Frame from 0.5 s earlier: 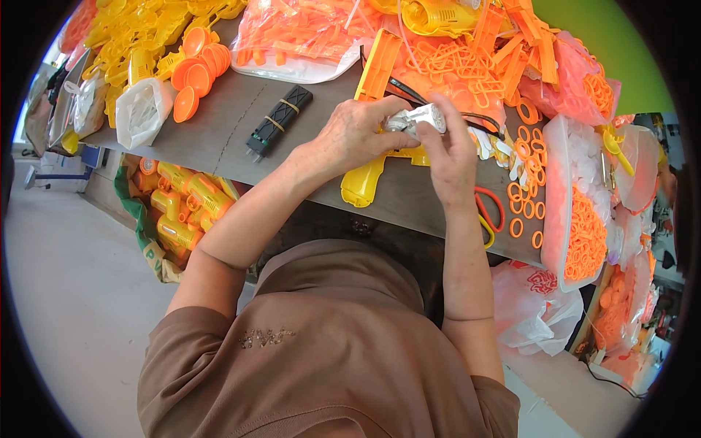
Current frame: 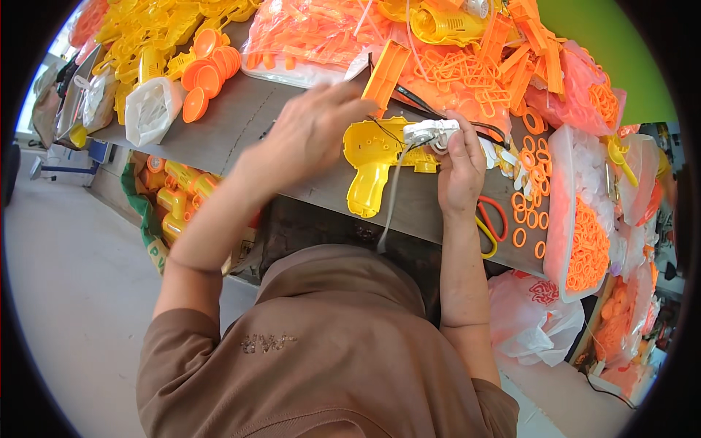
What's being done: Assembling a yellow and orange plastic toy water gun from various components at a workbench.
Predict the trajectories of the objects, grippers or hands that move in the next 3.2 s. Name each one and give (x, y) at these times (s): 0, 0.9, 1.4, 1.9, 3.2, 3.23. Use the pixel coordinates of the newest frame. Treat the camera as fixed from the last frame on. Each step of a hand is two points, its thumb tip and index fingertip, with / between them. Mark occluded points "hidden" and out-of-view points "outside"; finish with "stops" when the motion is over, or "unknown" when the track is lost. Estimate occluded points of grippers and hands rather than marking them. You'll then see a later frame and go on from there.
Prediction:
white pump mechanism with tube: (430, 134) (415, 139) (410, 141) stops
orange rectangular battery holder: (386, 78) (345, 140) (347, 149) (336, 142) (348, 173) (348, 174)
yellow water gun shell half: (378, 153) (373, 160) (366, 162) (360, 158) (376, 162) (376, 163)
left hand: (348, 127)/(371, 108) (350, 156)/(371, 111) (345, 159)/(358, 135) (341, 155)/(343, 125) (360, 148)/(367, 129) (360, 147)/(367, 128)
right hand: (457, 132)/(446, 111) (434, 145)/(435, 129) (431, 148)/(430, 133) (429, 149)/(428, 133) stops

